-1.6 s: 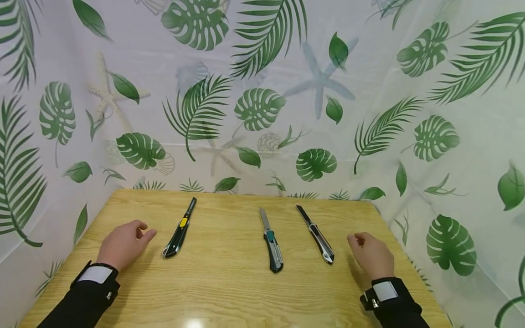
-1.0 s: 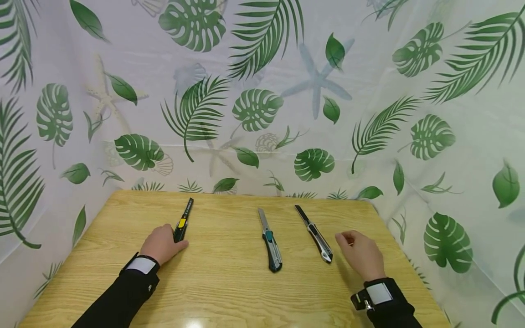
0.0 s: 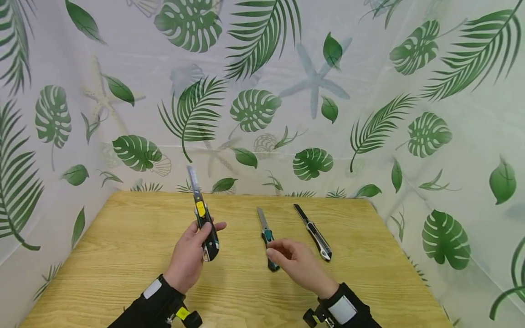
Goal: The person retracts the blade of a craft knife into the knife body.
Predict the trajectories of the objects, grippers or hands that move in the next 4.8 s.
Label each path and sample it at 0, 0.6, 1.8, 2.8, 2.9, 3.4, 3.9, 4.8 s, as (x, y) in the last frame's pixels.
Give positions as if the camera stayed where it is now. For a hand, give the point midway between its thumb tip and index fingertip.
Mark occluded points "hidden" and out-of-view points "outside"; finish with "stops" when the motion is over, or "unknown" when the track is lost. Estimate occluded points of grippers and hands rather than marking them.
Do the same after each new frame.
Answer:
black and yellow craft knife: (205, 224) (244, 254) (253, 267) stops
left hand: (225, 216) (255, 237) (262, 241) stops
right hand: (275, 241) (253, 243) (257, 254) stops

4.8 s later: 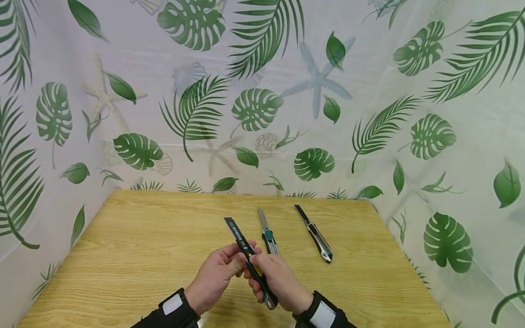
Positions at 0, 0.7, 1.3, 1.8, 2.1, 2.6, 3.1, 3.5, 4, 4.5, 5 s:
left hand: (260, 240) (260, 240) (260, 239) (255, 233) stops

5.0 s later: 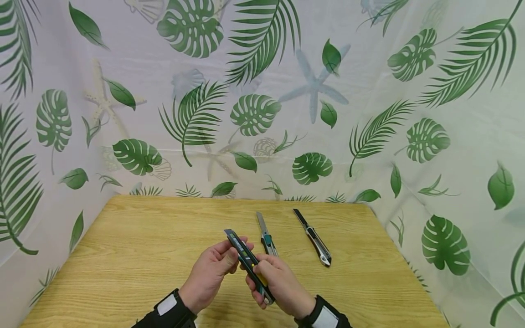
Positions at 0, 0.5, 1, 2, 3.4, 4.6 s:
black and yellow craft knife: (250, 266) (251, 267) (246, 262) (247, 261) (202, 238) (182, 237)
left hand: (253, 235) (252, 235) (248, 230) (247, 229) (224, 232) (223, 230)
right hand: (256, 259) (257, 258) (256, 257) (258, 261) (250, 267) (268, 244)

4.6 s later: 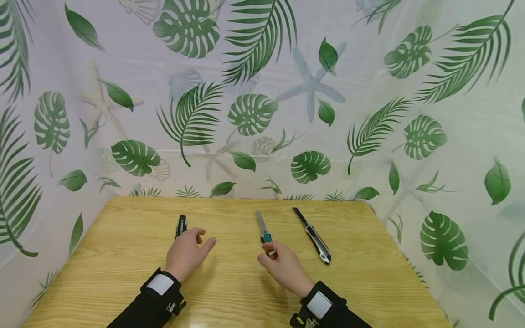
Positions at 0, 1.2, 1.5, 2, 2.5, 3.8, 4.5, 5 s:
teal and black craft knife: (268, 245) (260, 253) (253, 262) (252, 267) stops
left hand: (222, 230) (247, 240) (252, 233) (254, 236) stops
right hand: (267, 243) (265, 244) (258, 248) (257, 255) (258, 256) (258, 257) (258, 257) (253, 253)

